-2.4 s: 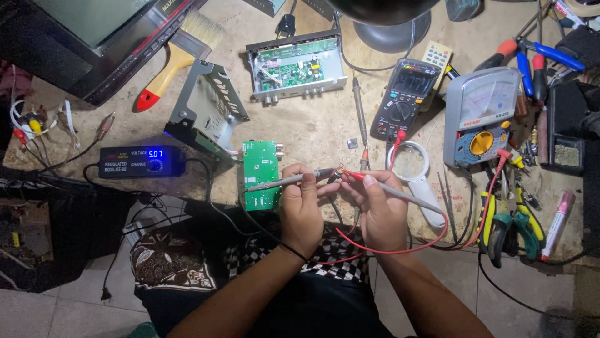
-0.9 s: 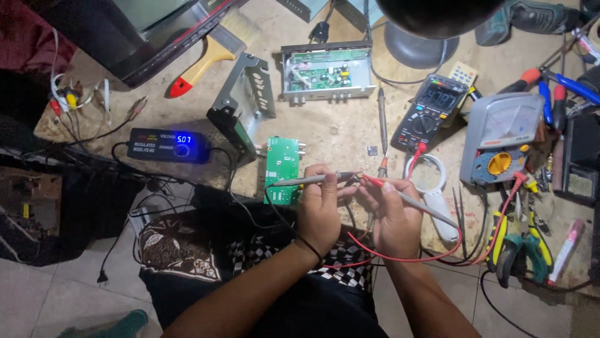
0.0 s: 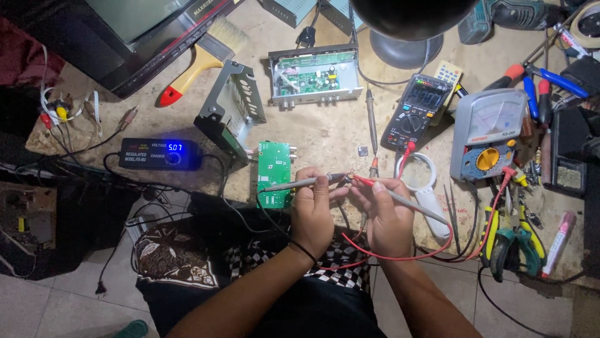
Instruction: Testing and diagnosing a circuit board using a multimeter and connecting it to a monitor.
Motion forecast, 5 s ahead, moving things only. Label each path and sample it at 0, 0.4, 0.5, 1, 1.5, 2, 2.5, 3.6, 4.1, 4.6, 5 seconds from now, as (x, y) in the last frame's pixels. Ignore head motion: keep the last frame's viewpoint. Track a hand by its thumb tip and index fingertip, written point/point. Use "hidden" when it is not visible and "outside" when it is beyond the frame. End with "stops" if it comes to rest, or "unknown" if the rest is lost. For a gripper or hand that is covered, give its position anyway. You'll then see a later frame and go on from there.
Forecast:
grey multimeter probe with black tip: (306, 182) (306, 181) (306, 181) (305, 182) (306, 180) (201, 217) (162, 194) (150, 215) (153, 233) (273, 199) (314, 176)
left hand: (319, 175)/(326, 179) (321, 175)/(326, 179) (321, 175)/(327, 179) (321, 175)/(327, 179) (321, 175)/(326, 178) (194, 191)/(201, 191) (169, 162)/(151, 174) (136, 196)/(127, 195) (139, 212)/(126, 199) (291, 190)/(289, 174) (333, 167)/(332, 173)
right hand: (376, 181)/(373, 181) (375, 181)/(372, 180) (375, 180)/(372, 179) (376, 181)/(372, 179) (377, 182)/(375, 182) (384, 187)/(380, 182) (383, 185)/(381, 182) (383, 186)/(379, 181) (382, 187)/(378, 180) (373, 178)/(375, 170) (371, 171)/(369, 163)

